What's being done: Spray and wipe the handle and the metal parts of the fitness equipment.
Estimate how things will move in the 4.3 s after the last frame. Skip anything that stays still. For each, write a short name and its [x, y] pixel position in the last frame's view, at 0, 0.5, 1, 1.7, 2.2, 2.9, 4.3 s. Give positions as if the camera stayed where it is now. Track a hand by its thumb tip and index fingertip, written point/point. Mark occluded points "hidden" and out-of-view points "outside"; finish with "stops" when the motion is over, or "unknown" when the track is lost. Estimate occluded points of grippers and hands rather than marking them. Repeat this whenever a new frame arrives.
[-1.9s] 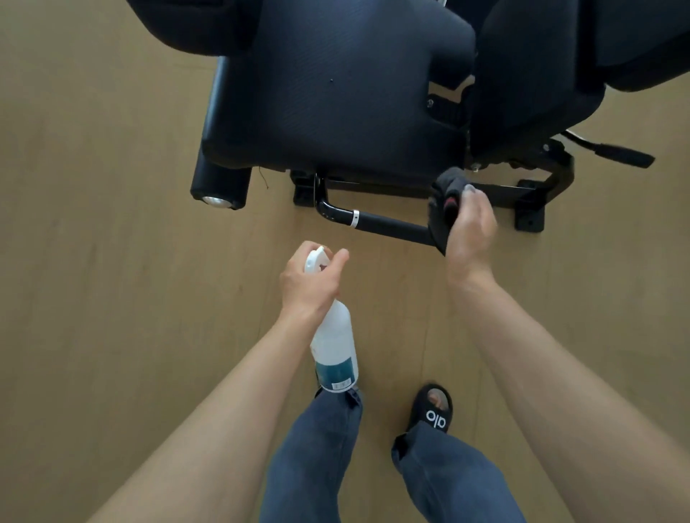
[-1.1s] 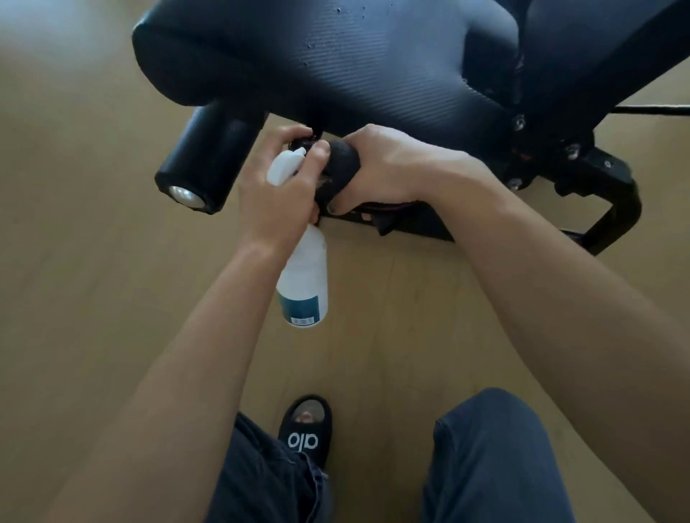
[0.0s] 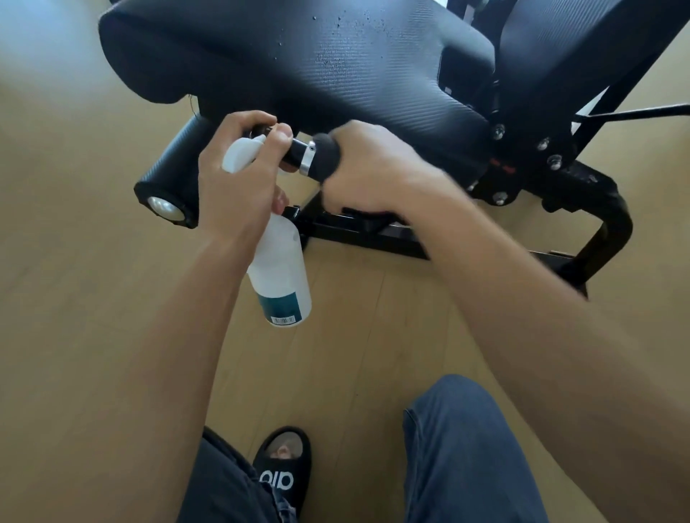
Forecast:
white spray bottle with teal label: [274, 243] [278, 244] [278, 242] [240, 245] outside hidden outside
dark gray cleaning cloth: [336, 167] [412, 199] [359, 176] [384, 197] outside hidden outside
left hand: [279, 128]/[277, 124] [275, 131]/[275, 123] [277, 132]/[275, 123] [277, 119]/[272, 102] outside unknown
right hand: [324, 196]/[330, 179] [413, 211]/[418, 184] [357, 187]/[359, 160] [392, 212]/[392, 185] outside unknown

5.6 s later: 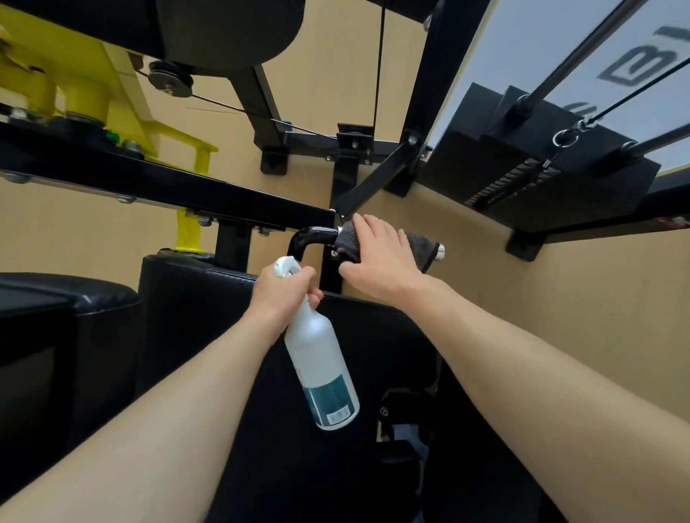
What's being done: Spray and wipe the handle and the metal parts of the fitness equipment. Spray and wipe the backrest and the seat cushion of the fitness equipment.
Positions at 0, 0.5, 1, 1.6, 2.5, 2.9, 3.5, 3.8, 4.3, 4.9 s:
white spray bottle with teal label: [313, 345] [313, 346] [314, 347] [313, 346] [314, 347] [314, 348] [315, 378] [313, 484] outside hidden
dark gray cleaning cloth: [388, 246] [362, 245] [406, 247] [419, 247] [363, 240] [435, 252] [453, 303] [490, 393] hidden hidden
left hand: [312, 276]/[312, 278] [310, 278]/[316, 284] [311, 277]/[316, 282] [311, 276]/[315, 281] [310, 278]/[313, 291] [309, 280]/[314, 287] [329, 295]/[322, 302] [364, 390]/[359, 403] outside unknown
right hand: [346, 263]/[353, 220] [341, 265]/[344, 247] [376, 247]/[380, 237] [397, 260]/[401, 248] [323, 237]/[315, 226] [404, 253]/[409, 242] [442, 284]/[455, 274] [526, 433]/[496, 340] unknown

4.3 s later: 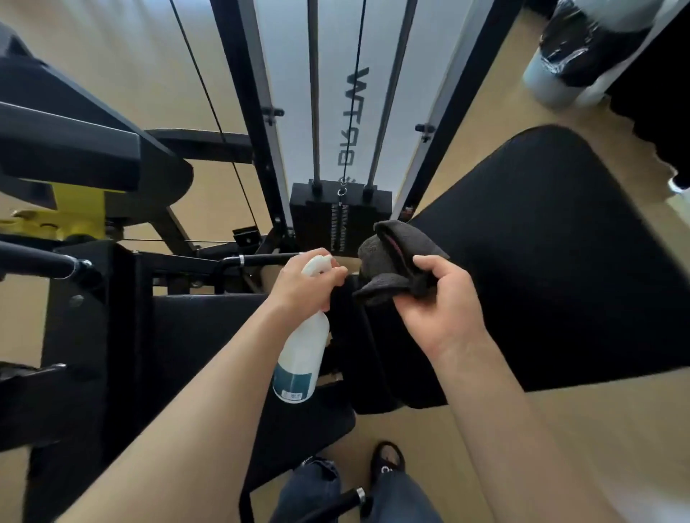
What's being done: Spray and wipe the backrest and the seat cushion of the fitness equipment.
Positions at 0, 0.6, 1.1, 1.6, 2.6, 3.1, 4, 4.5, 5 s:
white spray bottle with teal label: [305, 339] [449, 388] [480, 410] [472, 415] [413, 362] [411, 332] [446, 350] [431, 340] [441, 347]
dark gray cleaning cloth: [396, 262] outside outside [646, 277] [549, 222] [544, 191] [645, 255] [621, 224] [567, 148]
left hand: [343, 266]/[341, 278] [513, 298]/[491, 321] [543, 311]/[522, 332] [517, 312]/[510, 330] [463, 284]/[459, 294] [457, 263]/[456, 274] [496, 280]/[494, 290] [482, 271]/[474, 280] [484, 272]/[477, 282]
right hand: [407, 261]/[395, 246] outside outside [573, 347]/[577, 268] [510, 277]/[509, 227] [495, 244]/[491, 198] [625, 307]/[611, 262] [573, 257]/[572, 209] [542, 182]/[529, 140]

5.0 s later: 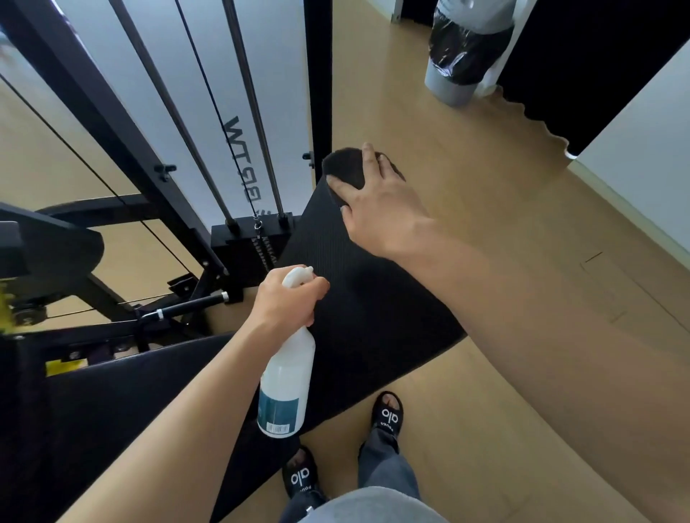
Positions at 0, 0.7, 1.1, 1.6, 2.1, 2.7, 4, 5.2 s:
white spray bottle with teal label: [289, 361] [252, 378] [222, 387] [254, 398] [261, 390] [221, 414] [264, 478] [260, 453]
dark gray cleaning cloth: [358, 173] [379, 209] [300, 224] [342, 300] [425, 286] [377, 245] [290, 379] [263, 313]
left hand: [320, 287]/[313, 298] [281, 305]/[276, 317] [243, 312]/[241, 323] [291, 325]/[288, 334] [300, 320]/[298, 328] [256, 342]/[253, 349] [233, 413]/[240, 419] [239, 389]/[245, 389]
right hand: [345, 204]/[331, 170] [349, 250]/[343, 210] [289, 262]/[280, 238] [339, 350]/[320, 316] [388, 335]/[391, 290] [367, 294]/[358, 256] [305, 415]/[298, 407] [264, 335]/[271, 321]

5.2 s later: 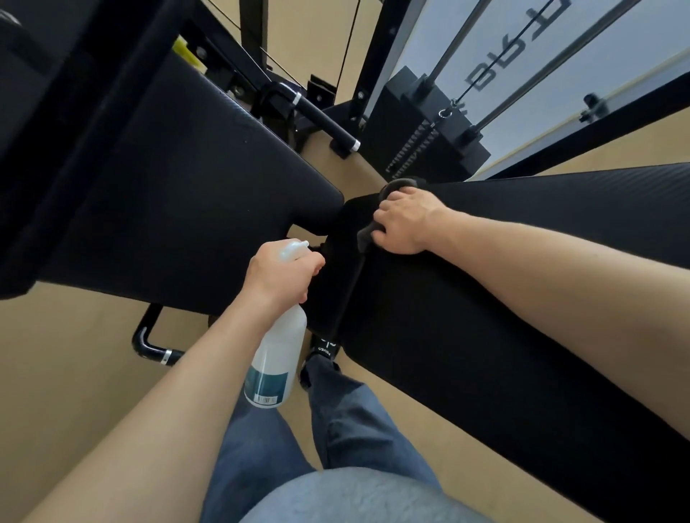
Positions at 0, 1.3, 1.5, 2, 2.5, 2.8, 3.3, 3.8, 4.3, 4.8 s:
white spray bottle with teal label: [278, 333] [244, 375] [222, 402] [259, 509] outside [293, 492] [234, 353] [274, 329] [308, 322] [277, 349]
dark gray cleaning cloth: [388, 209] [498, 294] [385, 323] [413, 376] [661, 454] [656, 315] [365, 257] [407, 193] [400, 188] [388, 192]
left hand: [312, 259]/[318, 265] [337, 320]/[335, 329] [302, 341]/[289, 348] [327, 441]/[312, 439] [440, 483]/[422, 474] [374, 412]/[358, 412] [284, 284]/[272, 297] [312, 262]/[304, 272] [343, 266]/[330, 273] [298, 284]/[289, 293]
right hand: [370, 230]/[382, 223] [470, 342]/[489, 288] [372, 363]/[377, 315] [416, 416]/[399, 370] [617, 509]/[659, 451] [608, 357]/[665, 283] [356, 283]/[360, 249] [402, 214]/[408, 192] [406, 189]/[414, 191] [384, 209]/[395, 199]

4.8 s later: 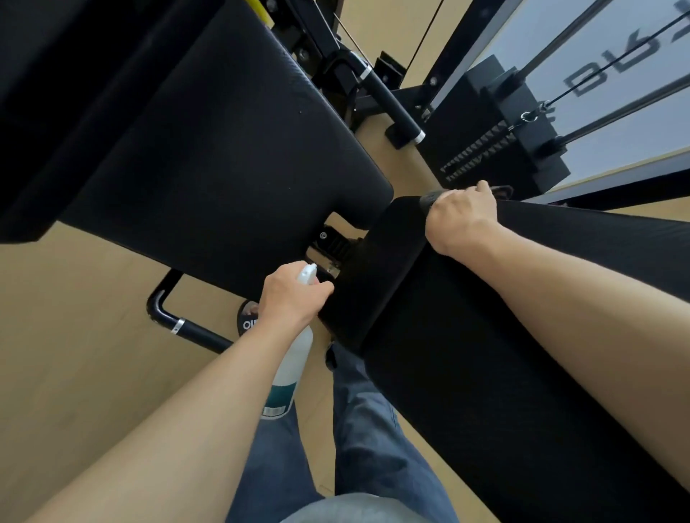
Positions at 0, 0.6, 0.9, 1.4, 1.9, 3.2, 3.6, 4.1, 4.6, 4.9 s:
white spray bottle with teal label: [293, 350] [243, 374] [248, 355] [283, 323] [284, 340] [233, 341] [231, 340] [240, 346] [270, 327] [282, 321]
dark gray cleaning cloth: [453, 197] [345, 281] [330, 291] [388, 208] [437, 200] [325, 263] [347, 272] [330, 295] [361, 271] [405, 204]
left hand: [329, 283]/[318, 290] [281, 312]/[272, 319] [285, 299]/[277, 305] [316, 271]/[310, 276] [330, 277]/[321, 282] [281, 276]/[276, 281] [272, 278]/[266, 285] [275, 284]/[270, 291] [310, 265]/[303, 271] [323, 260]/[316, 266]
right hand: [444, 216]/[458, 207] [327, 319]/[327, 296] [321, 327]/[322, 323] [396, 206]/[401, 204] [438, 219]/[438, 206] [324, 278]/[333, 268] [333, 291]/[343, 282] [322, 337]/[318, 325] [361, 280]/[357, 276] [399, 223]/[398, 217]

